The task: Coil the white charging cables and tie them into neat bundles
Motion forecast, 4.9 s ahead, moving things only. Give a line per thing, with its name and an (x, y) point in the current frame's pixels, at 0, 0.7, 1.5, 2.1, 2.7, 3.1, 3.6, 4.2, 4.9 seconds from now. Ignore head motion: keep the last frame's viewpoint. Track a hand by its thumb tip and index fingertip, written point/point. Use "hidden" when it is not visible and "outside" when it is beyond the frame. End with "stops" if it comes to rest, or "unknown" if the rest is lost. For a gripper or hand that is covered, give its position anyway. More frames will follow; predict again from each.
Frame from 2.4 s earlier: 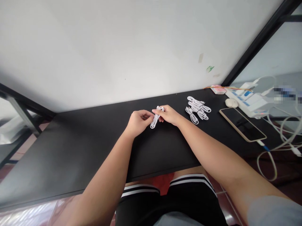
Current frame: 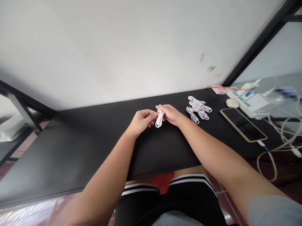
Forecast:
coiled white charging cable: (160, 116) (161, 116) (160, 114) (158, 110) (158, 110) (158, 110) (154, 110) stops
left hand: (158, 114)/(158, 117) (159, 114)/(158, 118) (158, 113)/(158, 116) (159, 115)/(159, 112) (157, 114)/(159, 112) (156, 112)/(157, 112) (154, 111)/(155, 111) (154, 112)/(155, 120) (151, 110)/(153, 116)
right hand: (155, 106)/(159, 115) (155, 107)/(159, 115) (156, 105)/(160, 113) (156, 104)/(162, 111) (156, 106)/(159, 109) (156, 107)/(158, 109) (156, 108)/(156, 111) (155, 111)/(155, 112) (153, 110)/(153, 109)

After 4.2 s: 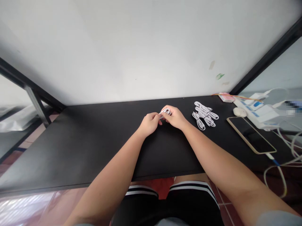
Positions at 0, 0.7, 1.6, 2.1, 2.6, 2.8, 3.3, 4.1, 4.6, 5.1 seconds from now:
coiled white charging cable: (162, 114) (161, 113) (159, 110) (158, 110) (158, 109) (158, 109) (157, 111) (156, 110) (158, 111) (159, 113)
left hand: (161, 114)/(161, 122) (158, 112)/(159, 118) (157, 109)/(157, 115) (157, 110)/(155, 113) (156, 109)/(155, 110) (157, 110)/(156, 111) (159, 109)/(160, 115) (158, 108)/(158, 112) (160, 110)/(160, 112) (162, 113)/(160, 116)

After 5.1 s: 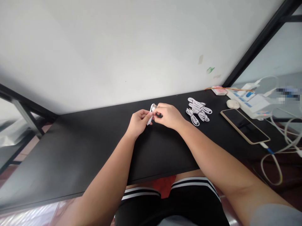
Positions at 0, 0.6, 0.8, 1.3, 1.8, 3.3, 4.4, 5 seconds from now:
left hand: (154, 113)/(153, 116) (157, 117)/(153, 118) (156, 115)/(153, 117) (152, 111)/(152, 113) stops
right hand: (155, 116)/(156, 118) (156, 118)/(156, 119) (156, 117)/(156, 118) (157, 114)/(157, 116) (154, 111)/(153, 114) (154, 114)/(153, 117) (151, 113)/(152, 113) (152, 111)/(152, 113)

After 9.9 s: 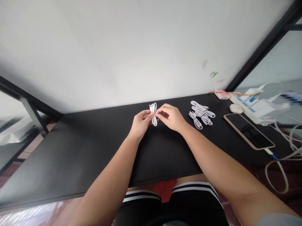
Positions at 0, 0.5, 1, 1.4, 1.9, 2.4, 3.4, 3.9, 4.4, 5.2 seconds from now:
coiled white charging cable: (154, 114) (156, 113) (158, 114) (152, 113) (180, 112) (184, 114) (191, 117) stops
left hand: (155, 113)/(155, 112) (158, 115)/(154, 114) (160, 118)/(158, 110) (155, 113)/(150, 111) (153, 115)/(151, 115) (149, 116)/(149, 116) (143, 124)/(139, 115) stops
right hand: (157, 115)/(157, 117) (157, 114)/(158, 116) (156, 114)/(159, 116) (154, 118)/(154, 116) (181, 114)/(183, 115) (178, 118)/(181, 116) (153, 122)/(157, 110) unknown

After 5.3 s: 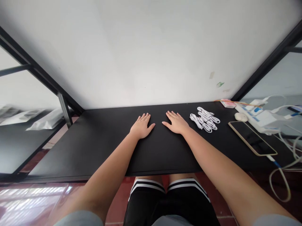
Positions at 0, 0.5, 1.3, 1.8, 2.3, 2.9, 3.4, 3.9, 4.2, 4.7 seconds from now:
coiled white charging cable: (196, 121) (196, 121) (196, 121) (198, 122) (195, 122) (156, 113) (158, 113) (158, 116) stops
left hand: (154, 124)/(151, 116) (154, 124)/(150, 115) (154, 124)/(150, 115) (154, 124)/(150, 115) (154, 123)/(151, 115) (152, 112)/(150, 111) (160, 109)/(158, 113) (160, 110)/(158, 116) (158, 111)/(156, 116) (157, 111)/(156, 117)
right hand: (162, 122)/(165, 113) (162, 122)/(165, 113) (167, 123)/(168, 115) (201, 127)/(203, 125) (200, 123)/(201, 122) (160, 111)/(161, 112) (162, 112)/(162, 112) (159, 115)/(160, 116) stops

